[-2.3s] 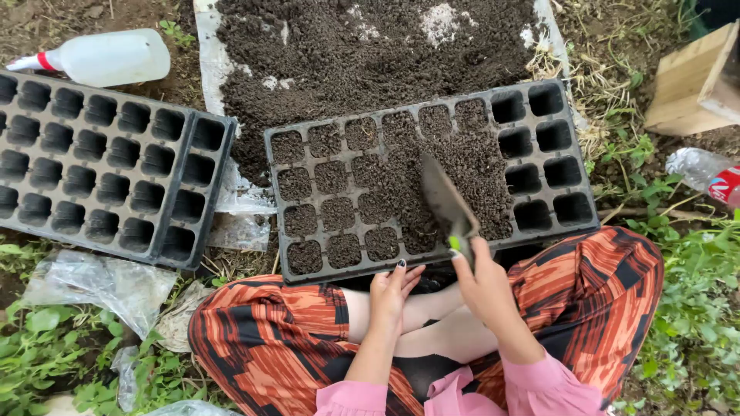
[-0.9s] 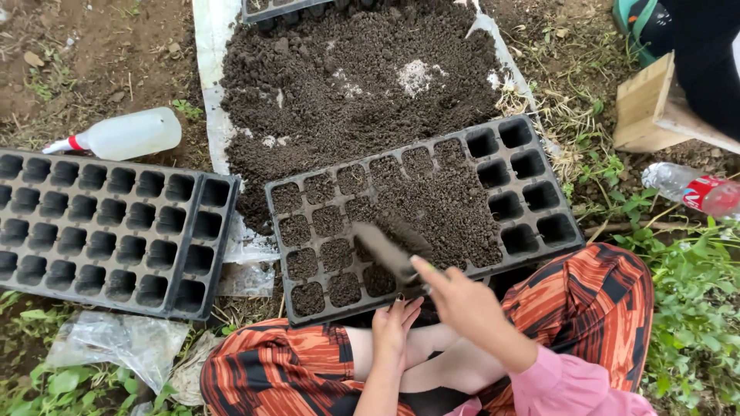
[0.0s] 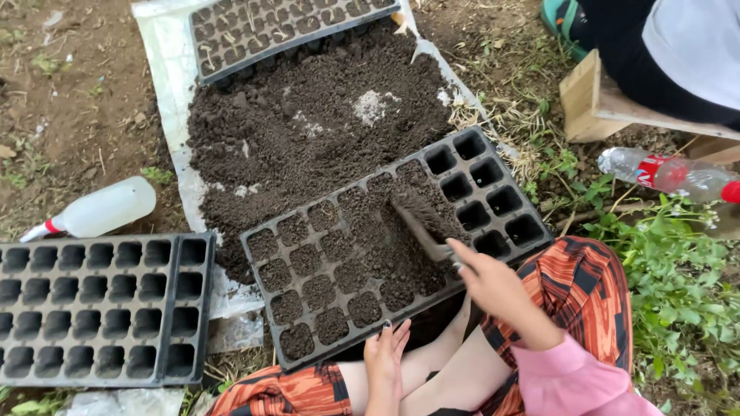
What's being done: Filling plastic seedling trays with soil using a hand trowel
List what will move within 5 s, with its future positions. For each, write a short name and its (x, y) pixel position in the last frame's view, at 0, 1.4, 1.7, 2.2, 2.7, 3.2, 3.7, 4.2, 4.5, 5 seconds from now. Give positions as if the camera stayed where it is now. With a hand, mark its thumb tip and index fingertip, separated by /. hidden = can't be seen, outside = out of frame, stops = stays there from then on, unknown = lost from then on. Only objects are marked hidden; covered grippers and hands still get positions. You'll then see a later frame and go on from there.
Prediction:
hand trowel with green and black handle: (430, 245) (403, 242) (456, 198) (406, 272) (446, 239) (445, 244) (402, 270) (466, 228) (470, 227) (447, 241)
right hand: (461, 269)/(448, 239) (429, 259)/(417, 234) (470, 214)/(463, 192) (437, 292)/(420, 267) (465, 263)/(457, 234) (470, 269)/(461, 238) (430, 292)/(416, 259) (482, 253)/(477, 223) (484, 255)/(482, 223) (468, 266)/(459, 234)

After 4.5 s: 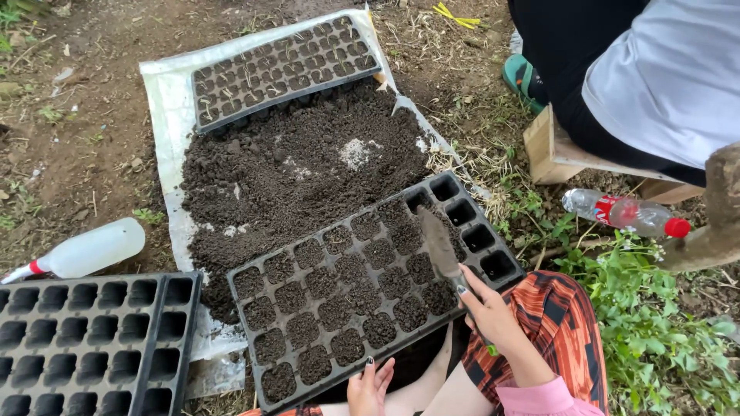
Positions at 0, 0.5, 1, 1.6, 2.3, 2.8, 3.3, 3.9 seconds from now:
hand trowel with green and black handle: (449, 266) (428, 280) (425, 282) (356, 266) (424, 222) (425, 266) (461, 249) (453, 282)
left hand: (368, 360)/(374, 363) (371, 361)/(375, 361) (370, 361)/(374, 361) (369, 360)/(375, 366) (370, 363)/(376, 365) (371, 372)/(375, 369) (370, 377)/(376, 374) (375, 371)/(378, 367)
right hand: (463, 293)/(460, 262) (448, 304)/(439, 273) (446, 307)/(436, 275) (378, 288)/(367, 260) (440, 240)/(434, 215) (452, 291)/(439, 262) (479, 273)/(476, 244) (475, 313)/(469, 282)

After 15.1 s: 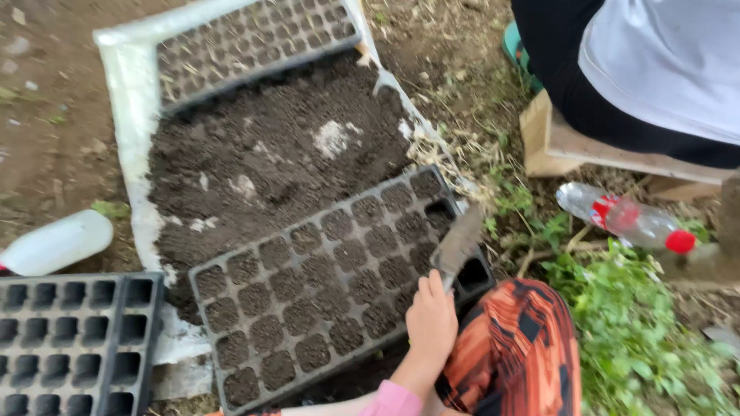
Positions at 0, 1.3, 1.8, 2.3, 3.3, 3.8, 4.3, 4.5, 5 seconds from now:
hand trowel with green and black handle: (449, 259) (159, 194) (230, 176) (258, 195) (308, 215) (375, 247) (330, 282) (342, 314) (425, 292)
left hand: (451, 295)/(434, 272) (170, 202)/(166, 213) (225, 196)/(221, 202) (253, 209)/(251, 218) (289, 226)/(300, 234) (363, 268)/(360, 253) (332, 321)/(320, 301) (347, 353)/(355, 350) (364, 381)/(371, 361)

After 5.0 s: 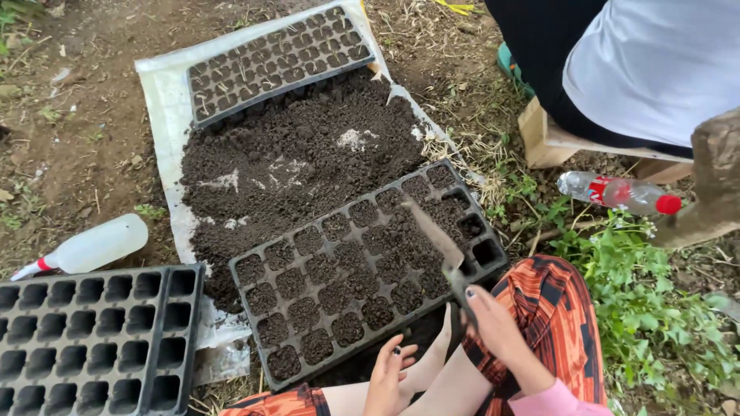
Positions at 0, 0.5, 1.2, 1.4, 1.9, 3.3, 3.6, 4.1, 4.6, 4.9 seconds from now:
hand trowel with green and black handle: (452, 261) (445, 254) (466, 226) (440, 249) (440, 269) (453, 269) (453, 268) (464, 253) (457, 241) (487, 213)
right hand: (470, 293)/(460, 304) (450, 282)/(444, 289) (468, 253)/(464, 261) (445, 281)/(441, 287) (441, 301)/(438, 309) (451, 302)/(446, 313) (450, 301)/(443, 308) (459, 279)/(454, 289) (453, 267)/(447, 274) (483, 235)/(480, 247)

